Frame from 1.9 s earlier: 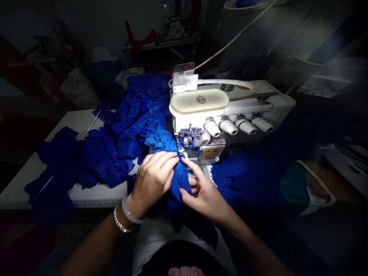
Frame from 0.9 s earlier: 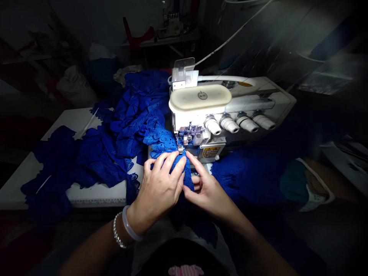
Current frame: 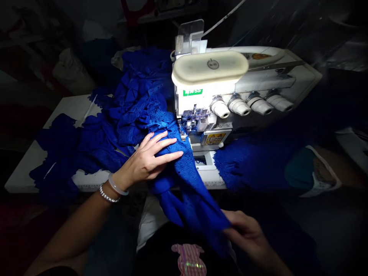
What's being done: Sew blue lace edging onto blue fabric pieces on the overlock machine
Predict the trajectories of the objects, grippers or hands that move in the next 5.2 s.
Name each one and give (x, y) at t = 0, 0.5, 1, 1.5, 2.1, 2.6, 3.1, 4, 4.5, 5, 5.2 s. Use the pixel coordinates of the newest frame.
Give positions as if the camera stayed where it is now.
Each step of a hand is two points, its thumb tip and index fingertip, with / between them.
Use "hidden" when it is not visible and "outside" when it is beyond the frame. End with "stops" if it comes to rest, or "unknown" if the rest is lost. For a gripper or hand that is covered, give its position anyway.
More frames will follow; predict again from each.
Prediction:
blue fabric piece: (187, 192) (203, 198) (182, 177) (166, 159) (169, 153) (167, 149) (162, 141) (171, 171) (165, 152) (165, 143) (160, 144)
blue lace strip: (168, 169) (178, 182) (172, 165) (174, 148) (180, 149) (181, 149) (180, 148) (157, 150) (176, 163) (172, 138) (177, 147)
left hand: (163, 161)/(180, 155) (176, 164)/(187, 155) (178, 175)/(186, 155) (175, 181)/(189, 171) (181, 181)/(192, 173) (176, 181)/(191, 174) (183, 190)/(192, 183) (166, 148)/(172, 140) (176, 167)/(185, 156) (173, 161)/(183, 153) (188, 188)/(197, 182)
right hand: (216, 226)/(207, 228) (227, 240)/(222, 245) (194, 172)/(200, 160) (181, 184)/(173, 169) (186, 171)/(176, 158) (192, 177)/(182, 163) (185, 173)/(177, 170) (182, 209)/(177, 208) (187, 187)/(180, 194) (181, 184)/(174, 164) (182, 190)/(173, 166)

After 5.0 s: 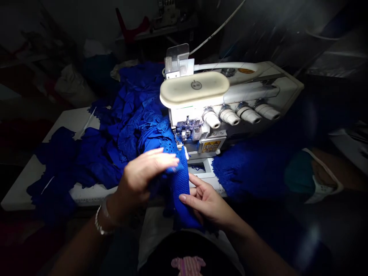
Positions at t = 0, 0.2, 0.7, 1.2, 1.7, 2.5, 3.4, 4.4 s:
blue fabric piece: (161, 153) (157, 154) (156, 144) (158, 150) (155, 162) (154, 155) (157, 145) (150, 153)
blue lace strip: (167, 150) (173, 157) (176, 150) (171, 154) (179, 170) (175, 159) (181, 181) (163, 137)
left hand: (169, 172)/(178, 164) (184, 200)/(194, 194) (181, 183)/(189, 178) (169, 172)/(178, 168) (187, 214)/(194, 208) (187, 202)/(188, 182) (175, 177)/(187, 170) (151, 131)/(148, 119)
right hand: (178, 195)/(172, 173) (180, 202)/(171, 175) (180, 177)/(174, 171) (181, 194)/(179, 194) (191, 212)/(193, 183) (192, 212)/(180, 208) (211, 232)/(188, 217) (167, 182)/(169, 176)

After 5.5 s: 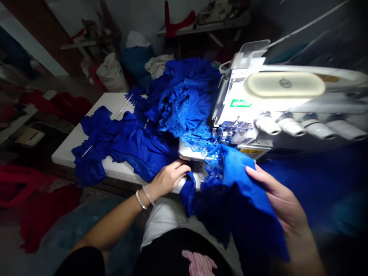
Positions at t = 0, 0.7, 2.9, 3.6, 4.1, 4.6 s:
blue fabric piece: (181, 107) (181, 107) (181, 94) (181, 105) stops
blue fabric piece: (236, 192) (211, 179) (200, 174) (233, 168) (212, 170) (217, 171)
left hand: (184, 174)/(188, 172) (206, 155)/(202, 153) (180, 78)/(183, 63) (154, 121)/(164, 124) (168, 161)/(163, 150) (243, 214)/(255, 204)

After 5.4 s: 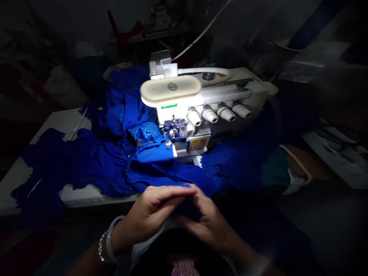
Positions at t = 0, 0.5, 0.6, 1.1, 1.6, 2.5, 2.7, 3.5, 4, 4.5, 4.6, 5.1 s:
blue fabric piece: (161, 169) (161, 169) (161, 169) (154, 181) (158, 183) (161, 183) (161, 183) (159, 176) (167, 179) (157, 170) (149, 164) (146, 155)
blue lace strip: (185, 201) (156, 182) (155, 181) (160, 162) (168, 172) (170, 168) (171, 167) (162, 172) (163, 167) (163, 163) (160, 158) (163, 159)
left hand: (177, 190)/(190, 184) (157, 172)/(152, 154) (155, 165)/(150, 149) (157, 146)/(157, 136) (160, 166)/(169, 157) (167, 168)/(170, 155) (168, 166)/(170, 150) (151, 154)/(156, 147) (150, 168)/(161, 160) (157, 173)/(170, 165) (155, 178)/(168, 165) (163, 195)/(174, 187)
right hand: (174, 226)/(174, 209) (157, 195)/(159, 204) (160, 191)/(161, 198) (164, 174)/(166, 180) (172, 181)/(168, 152) (173, 182)/(172, 149) (172, 178)/(173, 148) (166, 201)/(173, 177) (170, 208)/(179, 221) (173, 186)/(173, 178) (170, 179)/(168, 169) (168, 178)/(160, 168)

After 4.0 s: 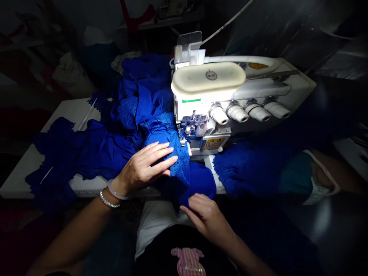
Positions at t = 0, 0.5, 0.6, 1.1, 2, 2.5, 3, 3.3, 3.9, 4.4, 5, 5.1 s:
blue fabric piece: (181, 178) (171, 168) (164, 161) (161, 151) (163, 150) (161, 148) (162, 146) (162, 143) (165, 159) (160, 152) (158, 152) (161, 150)
blue lace strip: (177, 165) (176, 160) (175, 156) (179, 158) (180, 160) (180, 160) (181, 159) (181, 156) (167, 159) (178, 169) (180, 172) (182, 177)
left hand: (163, 165)/(176, 158) (171, 172)/(186, 164) (171, 177)/(185, 164) (179, 195)/(191, 188) (179, 195)/(194, 187) (180, 200)/(193, 192) (180, 197)/(190, 189) (178, 189)/(189, 184) (174, 164)/(177, 151) (186, 219)/(194, 215) (183, 232)/(194, 230) (188, 235)/(193, 229)
right hand: (181, 207)/(190, 220) (186, 186)/(186, 177) (184, 178)/(181, 168) (185, 179)/(174, 165) (191, 175)/(181, 160) (190, 179)/(178, 162) (185, 179)/(175, 167) (182, 174)/(173, 164) (182, 190)/(180, 192) (192, 216)/(190, 199) (196, 232)/(187, 208) (195, 232)/(182, 222)

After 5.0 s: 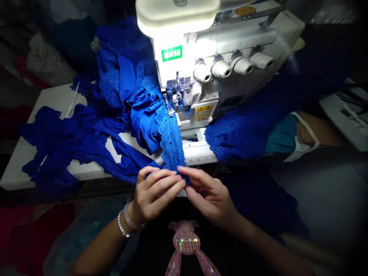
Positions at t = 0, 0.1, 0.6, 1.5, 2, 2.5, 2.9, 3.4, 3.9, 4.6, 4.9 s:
blue fabric piece: (147, 124) (149, 122) (147, 113) (143, 105) (127, 83) (123, 77) stops
blue lace strip: (170, 142) (172, 146) (170, 150) (157, 107) (151, 95) (146, 98) stops
blue fabric piece: (106, 147) (106, 147) (106, 147) (106, 147) (106, 147) (133, 148) (177, 148) (158, 138) (162, 145) (167, 144) (163, 135)
left hand: (174, 190)/(184, 186) (179, 191)/(182, 185) (163, 145)/(175, 136) (157, 122)/(167, 119) (119, 59)/(112, 29) (140, 148)/(137, 150) (160, 165)/(164, 151) (154, 115)/(154, 114) (158, 135)/(169, 125) (177, 132)/(176, 113) (169, 145)/(174, 126)
right hand: (187, 189)/(177, 170) (186, 189)/(172, 180) (185, 198)/(175, 183) (173, 128)/(169, 121) (147, 148)/(151, 155) (151, 147)/(144, 147) unknown

